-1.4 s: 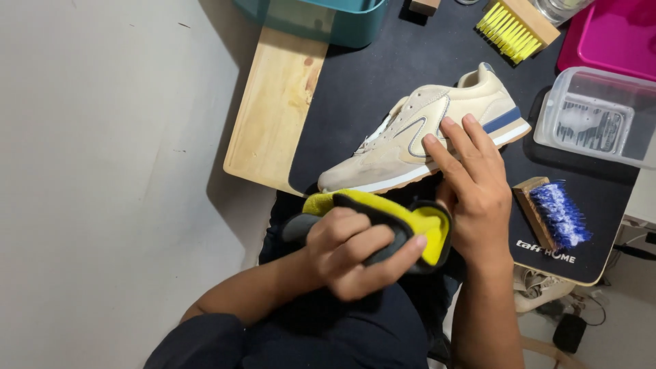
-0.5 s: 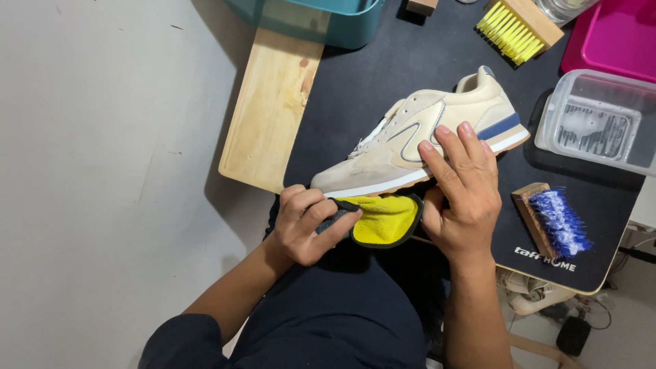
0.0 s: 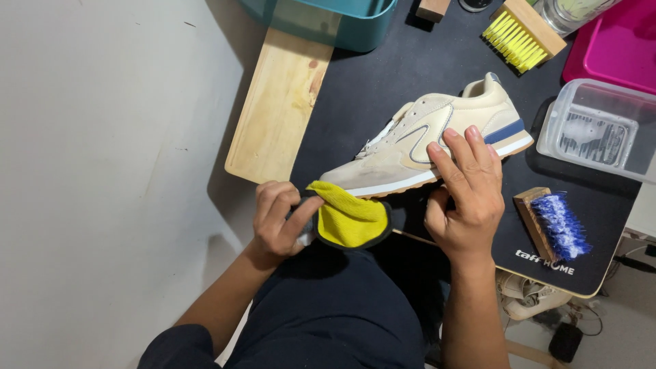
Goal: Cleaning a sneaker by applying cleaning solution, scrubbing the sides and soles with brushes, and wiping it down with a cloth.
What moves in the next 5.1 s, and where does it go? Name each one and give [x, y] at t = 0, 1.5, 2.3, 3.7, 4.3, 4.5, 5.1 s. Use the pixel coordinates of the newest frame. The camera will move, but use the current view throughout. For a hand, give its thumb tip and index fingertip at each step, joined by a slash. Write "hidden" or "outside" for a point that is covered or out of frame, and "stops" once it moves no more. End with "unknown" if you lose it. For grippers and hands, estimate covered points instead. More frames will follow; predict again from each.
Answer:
yellow and grey cloth: [343, 217] [387, 273] [467, 307] [385, 285] [314, 265] [350, 239] [343, 233]
left hand: [315, 219]/[321, 198] [401, 304]/[405, 275] [446, 282]/[482, 242] [387, 276]/[407, 279] [309, 273]/[288, 249] [332, 228]/[332, 208] [332, 227]/[325, 201]
right hand: [450, 186]/[431, 147] [388, 266]/[406, 280] [481, 332]/[487, 266] [395, 283]/[368, 268] [362, 295]/[392, 304] [362, 283]/[395, 297] [365, 266]/[374, 266]

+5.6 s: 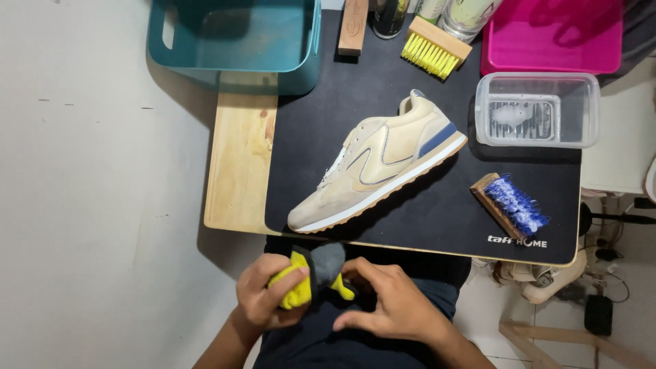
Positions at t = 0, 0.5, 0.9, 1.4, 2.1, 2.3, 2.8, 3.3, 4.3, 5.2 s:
beige sneaker with navy heel: [379, 166] [379, 166] [383, 173] [463, 103] [343, 207] [343, 204] [364, 232] [367, 237] [367, 235] [357, 198]
yellow and grey cloth: [312, 275] [403, 263] [416, 267] [425, 260] [426, 252] [421, 253] [440, 245] [438, 242] [456, 229] [458, 223]
left hand: [309, 290]/[305, 269] [433, 225]/[425, 175] [454, 101]/[404, 110] [481, 111]/[451, 89] [256, 264]/[269, 273] [260, 276]/[273, 279] [335, 312]/[326, 318] [339, 313]/[329, 320] [332, 305]/[320, 316] [325, 284]/[305, 243]
right hand: [333, 324]/[350, 284] [417, 298]/[410, 292] [438, 295]/[440, 307] [445, 290]/[434, 281] [443, 277]/[432, 269] [436, 276]/[427, 270] [456, 248]/[449, 223] [408, 248]/[449, 224] [440, 231]/[453, 206] [442, 227]/[454, 201]

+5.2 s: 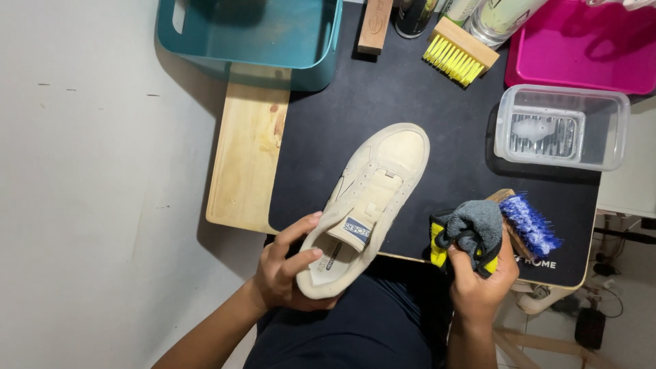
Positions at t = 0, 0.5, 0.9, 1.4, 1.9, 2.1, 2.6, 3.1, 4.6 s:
beige sneaker with navy heel: [367, 205] [355, 133] [354, 136] [356, 147] [244, 192] [254, 196] [362, 164] [363, 160] [357, 171]
yellow and grey cloth: [469, 236] [464, 235] [452, 237] [453, 235] [382, 168] [288, 112] [281, 129] stops
wooden brush with blue bristles: [525, 223] [525, 223] [525, 223] [525, 223] [525, 223] [525, 223] [525, 223] [589, 237] [622, 103]
left hand: [331, 295]/[313, 252] [272, 159]/[277, 115] [275, 157]/[278, 111] [287, 168]/[276, 121] [143, 272]/[112, 205] [161, 282]/[143, 258] [302, 200]/[285, 166] [306, 192]/[292, 155] [298, 203]/[284, 180]
right hand: [454, 241]/[468, 216] [454, 242]/[466, 222] [446, 236]/[455, 216] [445, 235]/[457, 212] [363, 178]/[379, 142] [369, 189]/[384, 158] [509, 246]/[592, 243] [600, 245]/[637, 231] [633, 113]/[651, 78]

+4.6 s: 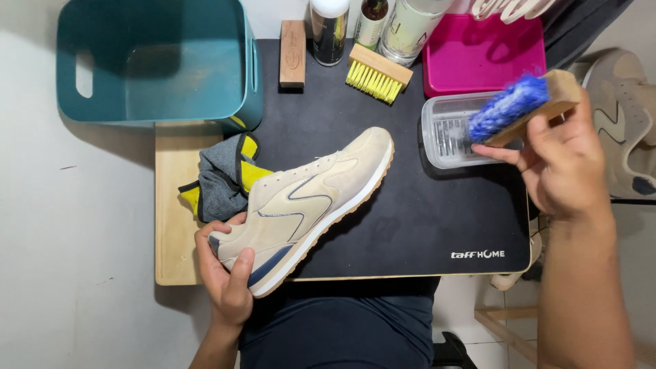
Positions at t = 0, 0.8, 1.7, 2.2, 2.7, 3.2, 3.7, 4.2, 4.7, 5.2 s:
beige sneaker with navy heel: [302, 207] [307, 190] [327, 192] [321, 186] [328, 187] [327, 188] [324, 193] [325, 188] stops
wooden brush with blue bristles: [523, 109] [527, 118] [387, 193] [400, 159] [367, 216] [427, 143] [419, 146] [383, 194] [361, 213] [376, 200]
left hand: [247, 252]/[229, 231] [320, 255]/[266, 160] [335, 233]/[333, 145] [331, 227]/[330, 140] [330, 226]/[333, 146] [329, 227]/[334, 149] [327, 226]/[333, 147] [326, 223]/[331, 145] stops
right hand: [531, 119]/[539, 86] [570, 123]/[529, 99] [361, 233]/[370, 181] [372, 198]/[383, 152] [363, 251]/[353, 203] [391, 188]/[394, 153] [392, 176]/[389, 144] [370, 223]/[363, 185] [360, 248]/[347, 204] [362, 231]/[356, 192]

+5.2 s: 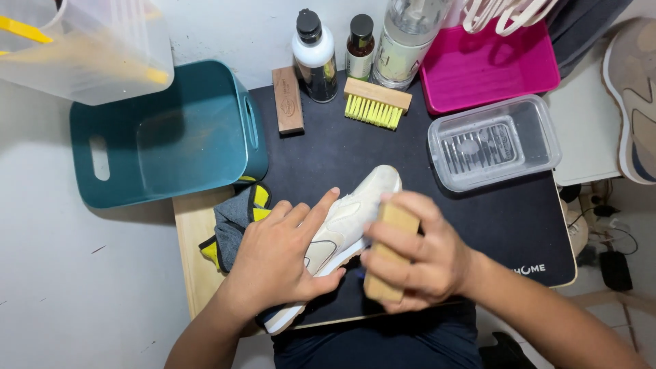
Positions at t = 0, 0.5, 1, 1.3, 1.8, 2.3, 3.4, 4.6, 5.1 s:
beige sneaker with navy heel: [334, 234] [332, 235] [330, 240] [330, 236] [329, 243] [330, 239] [343, 267] [345, 263] [345, 269]
wooden brush with blue bristles: [391, 251] [412, 201] [412, 220] [432, 198] [393, 235] [383, 263] [400, 299] [408, 296] [409, 295]
left hand: [343, 270]/[336, 192] [342, 272]/[334, 193] [343, 272]/[331, 191] [347, 285]/[331, 191] [343, 281]/[331, 194] [342, 279]/[333, 195] [343, 300]/[357, 225] stops
right hand: [380, 291]/[369, 248] [376, 256]/[380, 212] [361, 249]/[376, 222] [375, 238]/[391, 216] [365, 269]/[371, 234] [376, 301]/[369, 257] [377, 330]/[381, 288] [387, 332]/[387, 292] [371, 326]/[379, 295]

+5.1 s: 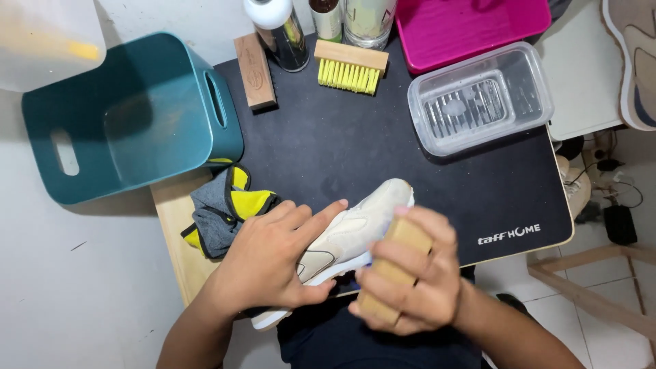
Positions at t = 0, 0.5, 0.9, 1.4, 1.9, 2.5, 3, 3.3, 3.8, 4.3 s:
wooden brush with blue bristles: [394, 269] [411, 245] [385, 289] [423, 235] [443, 202] [426, 240] [369, 295] [437, 221] [429, 243] [388, 288]
left hand: [333, 278]/[343, 200] [334, 281]/[343, 202] [336, 280]/[344, 204] [333, 284]/[347, 206] [333, 280]/[346, 203] [336, 284]/[347, 203] [342, 283]/[348, 205] [336, 285]/[348, 203] [336, 286]/[349, 205] [340, 290]/[353, 207]
right hand: [355, 303]/[363, 271] [371, 283]/[378, 249] [353, 311]/[361, 281] [382, 277]/[387, 244] [388, 242]/[403, 214] [392, 275]/[394, 241] [334, 322]/[341, 295] [383, 256]/[397, 228] [385, 272]/[397, 241] [362, 341]/[373, 297]

